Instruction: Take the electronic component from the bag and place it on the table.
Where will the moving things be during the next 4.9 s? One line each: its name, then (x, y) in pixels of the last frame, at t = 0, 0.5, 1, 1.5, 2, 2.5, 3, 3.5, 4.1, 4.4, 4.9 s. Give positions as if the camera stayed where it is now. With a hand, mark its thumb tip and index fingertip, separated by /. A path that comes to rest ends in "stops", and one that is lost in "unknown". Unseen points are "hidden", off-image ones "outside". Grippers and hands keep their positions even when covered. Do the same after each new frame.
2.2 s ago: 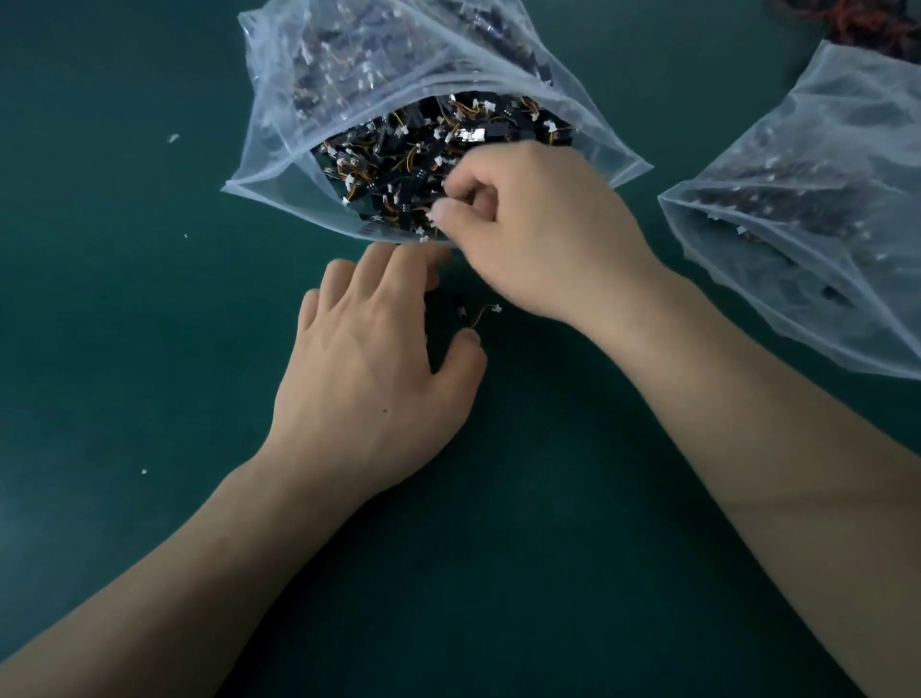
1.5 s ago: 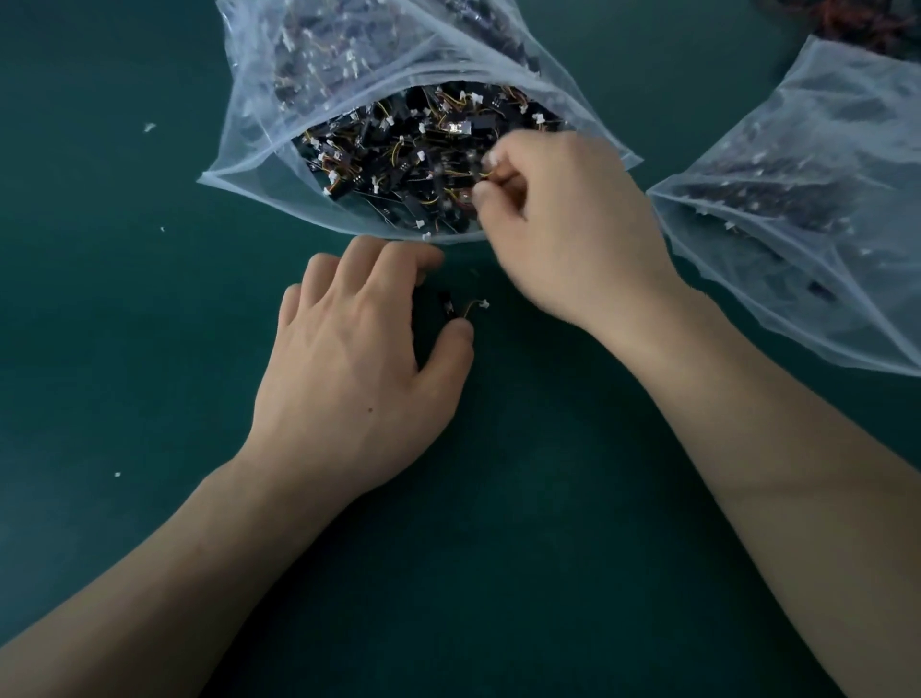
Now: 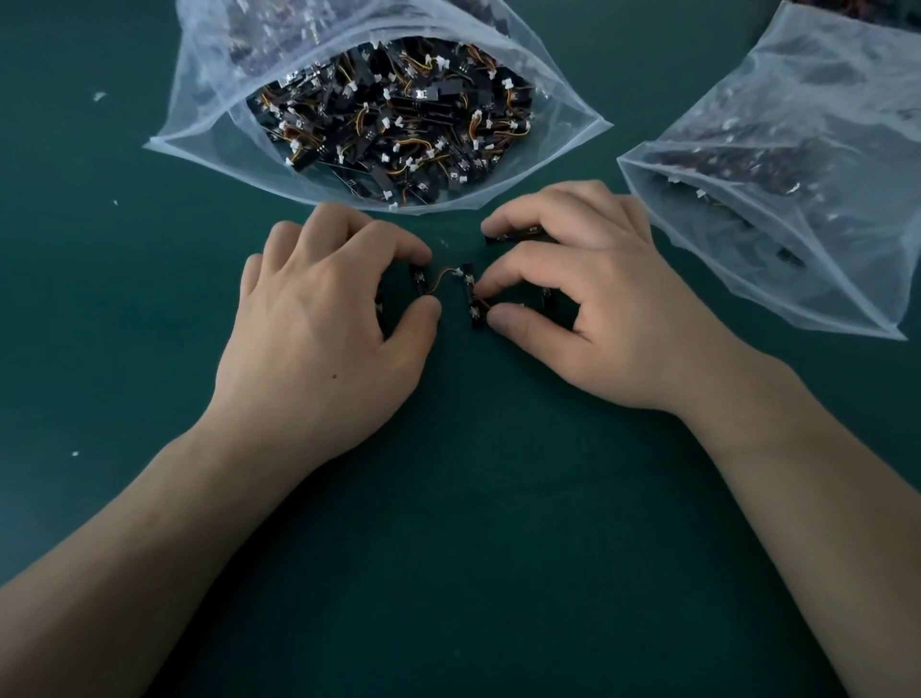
black circuit strip with orange wire: (472, 295) (475, 328) (476, 323) (476, 317) (477, 311) (457, 292) stops
black circuit strip with orange wire: (550, 298) (550, 298) (550, 298) (550, 298) (550, 298) (550, 298) (550, 298) (532, 280) (528, 291) (528, 291) (528, 279)
left hand: (431, 294)/(424, 249) (431, 291)/(421, 246) (429, 294)/(420, 250) (424, 291)/(422, 254) (429, 294)/(422, 249) (427, 292)/(424, 252) (424, 293)/(424, 252) (462, 302)/(433, 242) (464, 309)/(450, 252) stops
right hand: (493, 309)/(488, 299) (497, 324)/(493, 331) (479, 299)/(465, 293) (460, 313)/(423, 279) (483, 327)/(486, 301) (471, 307)/(463, 275) (569, 272)/(562, 268) (538, 279)/(528, 257) (496, 277)/(510, 287) (472, 281)/(485, 290) (521, 289)/(521, 270)

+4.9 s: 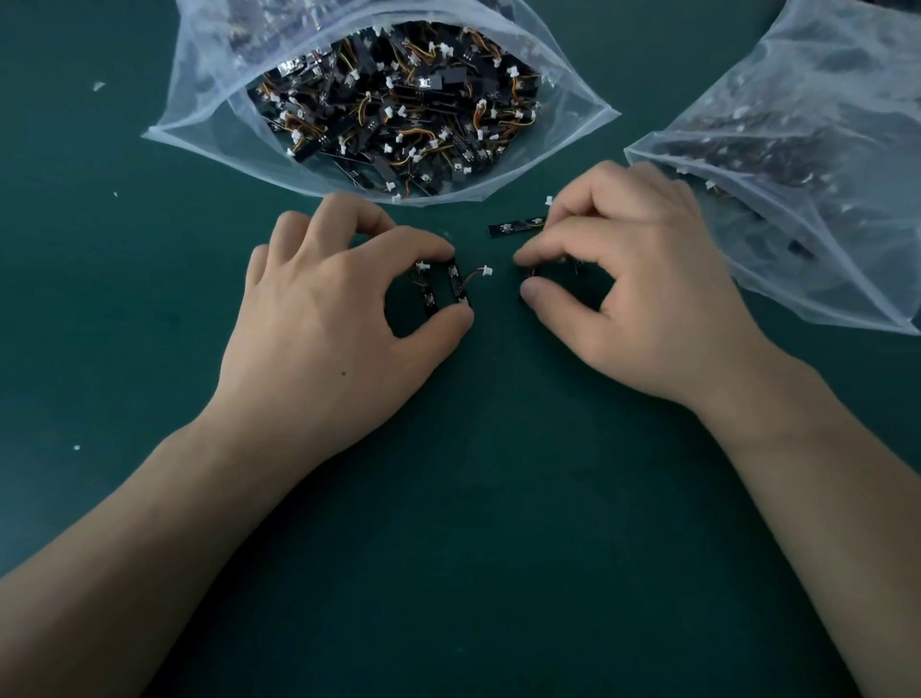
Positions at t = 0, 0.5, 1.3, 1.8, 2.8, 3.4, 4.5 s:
black circuit strip with orange wire: (532, 272) (503, 282) (490, 283) stops
black circuit strip with orange wire: (517, 226) (519, 225) (522, 224) (548, 204) (560, 277) hidden (543, 272)
left hand: (468, 303)/(450, 244) (466, 303)/(448, 245) (363, 309)/(405, 213) (370, 294)/(419, 222) (453, 302)/(435, 227) (462, 309)/(437, 233) (462, 309)/(436, 235)
right hand: (525, 283)/(525, 263) (505, 301)/(494, 235) (556, 224)/(533, 202) (577, 208)/(585, 223) (534, 280)/(557, 265) (556, 265)/(544, 247) (552, 278)/(554, 261)

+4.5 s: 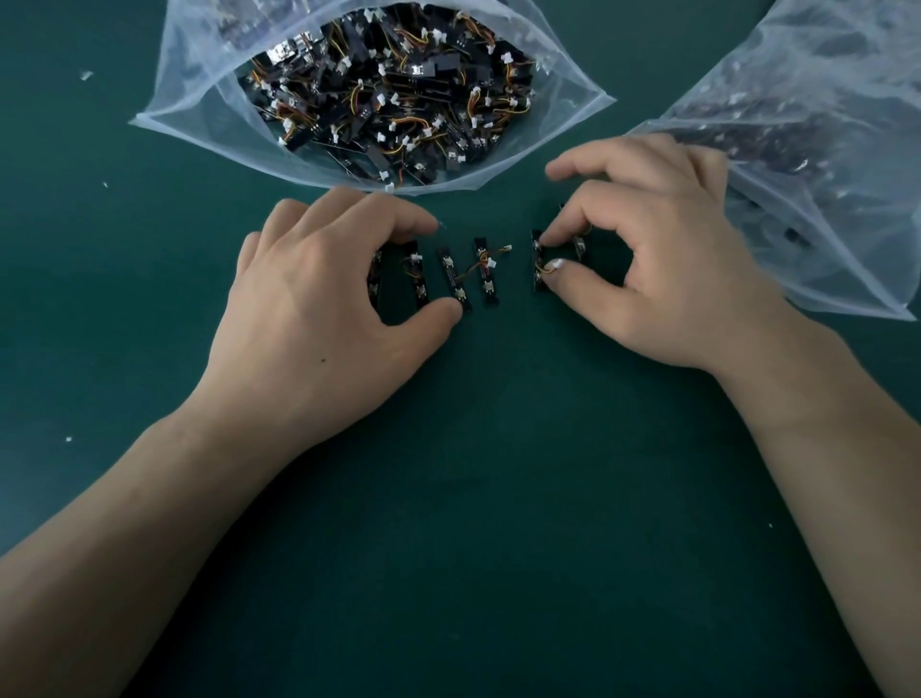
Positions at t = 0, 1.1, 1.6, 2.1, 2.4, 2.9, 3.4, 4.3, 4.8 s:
black circuit strip with orange wire: (540, 260) (519, 273) (517, 276) (523, 266) (518, 266) (522, 263) (537, 259) (537, 261) (538, 266)
left hand: (458, 297)/(432, 223) (457, 298)/(435, 225) (457, 299)/(435, 226) (457, 299)/(435, 226) (458, 297)/(436, 224) (455, 298)/(433, 226) (475, 285)/(453, 235) (451, 290)/(443, 229) (432, 282)/(439, 227)
right hand: (549, 266)/(551, 250) (518, 282)/(522, 242) (509, 290)/(524, 229) (511, 260)/(550, 250) (486, 291)/(545, 246) (523, 267)/(546, 244) (520, 269)/(529, 226) (516, 274)/(510, 203) (534, 296)/(541, 242)

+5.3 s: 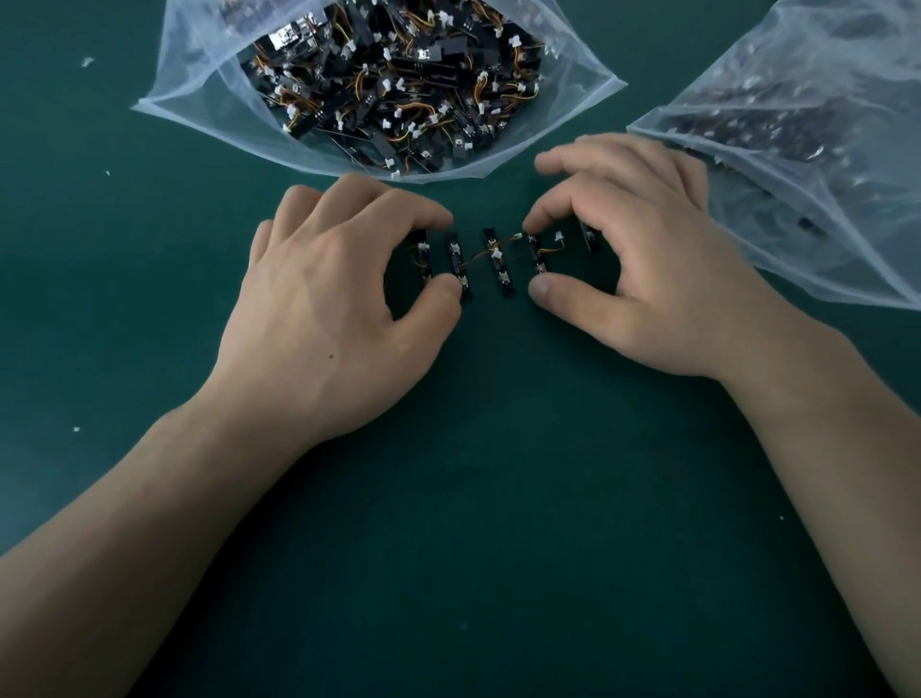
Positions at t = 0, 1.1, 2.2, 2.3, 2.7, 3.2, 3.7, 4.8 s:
black circuit strip with orange wire: (590, 235) (588, 233) (492, 428) (450, 431) (409, 389) (407, 400) (372, 379) (381, 358)
left hand: (451, 269)/(449, 214) (334, 249)/(390, 209) (319, 229)/(366, 185) (327, 223)/(373, 188) (333, 234)/(390, 167) (344, 260)/(406, 192) (351, 257)/(407, 189) (349, 252)/(406, 183)
right hand: (533, 278)/(534, 228) (602, 233)/(592, 213) (512, 402)/(496, 417) (471, 399)/(455, 415) (444, 401)/(447, 341) (401, 439)/(439, 356) (395, 396)/(409, 341) (376, 381)/(407, 332)

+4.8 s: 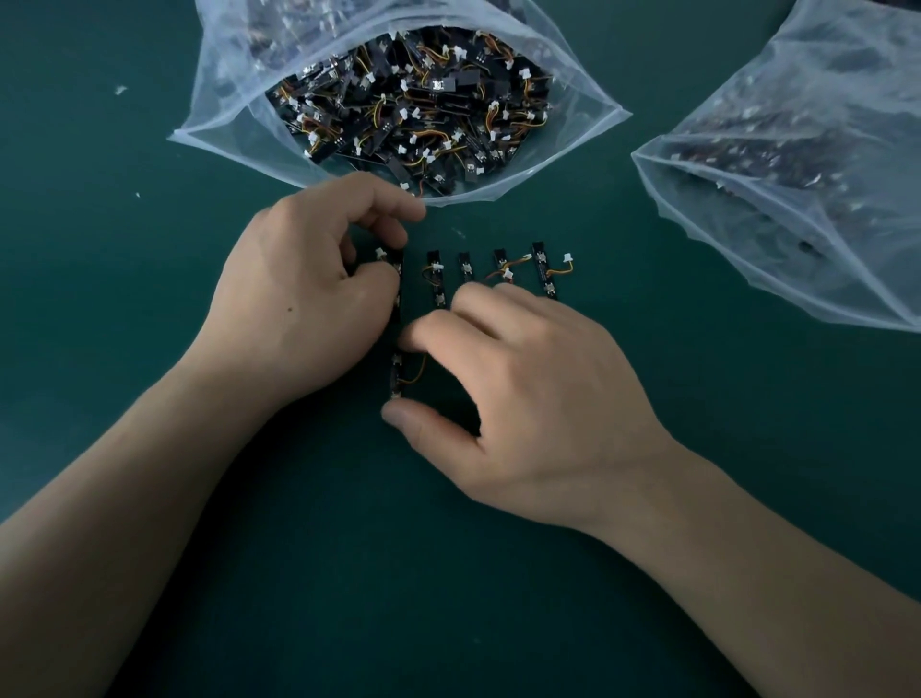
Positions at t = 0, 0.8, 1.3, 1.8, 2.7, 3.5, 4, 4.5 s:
black circuit strip with orange wire: hidden hidden (493, 112) (527, 375) (475, 368) (482, 372) (499, 368) (487, 362)
right hand: (392, 396)/(421, 348) (485, 143)/(495, 123) (507, 123)/(494, 95) (552, 387)/(518, 364) (487, 387)/(464, 352) (487, 398)/(481, 353) (473, 386)/(524, 357) (465, 378)/(489, 347)

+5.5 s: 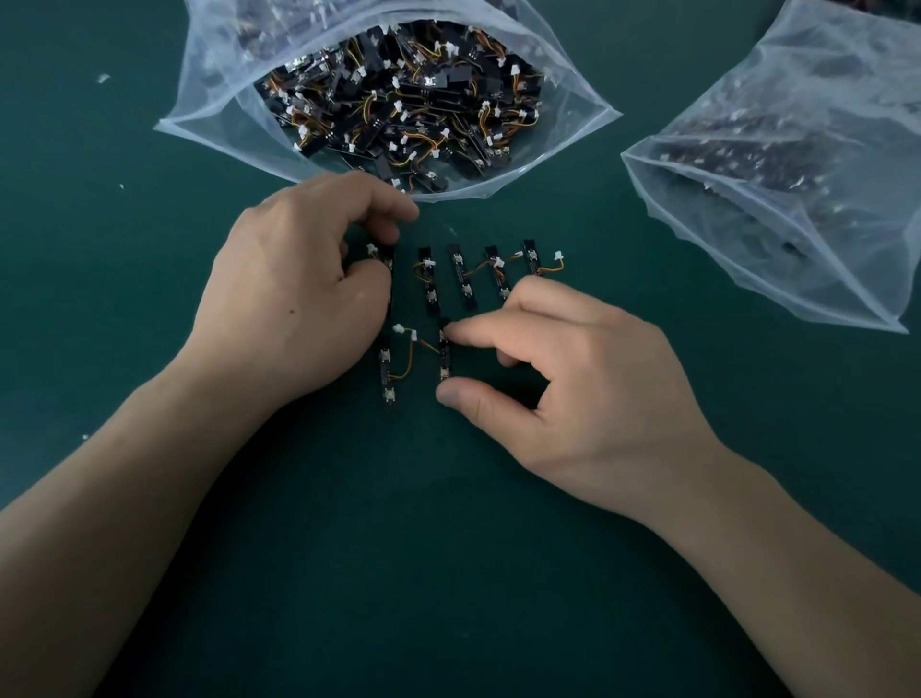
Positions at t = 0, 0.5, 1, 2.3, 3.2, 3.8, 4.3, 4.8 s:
black circuit strip with orange wire: hidden hidden hidden hidden (481, 96) (508, 356) (510, 360) (505, 354)
right hand: (442, 381)/(449, 336) (445, 381)/(446, 340) (504, 277)/(502, 298) (481, 147)/(502, 172) (516, 97)/(524, 146) (542, 367)/(579, 381) (533, 381)/(497, 347) (493, 388)/(498, 335)

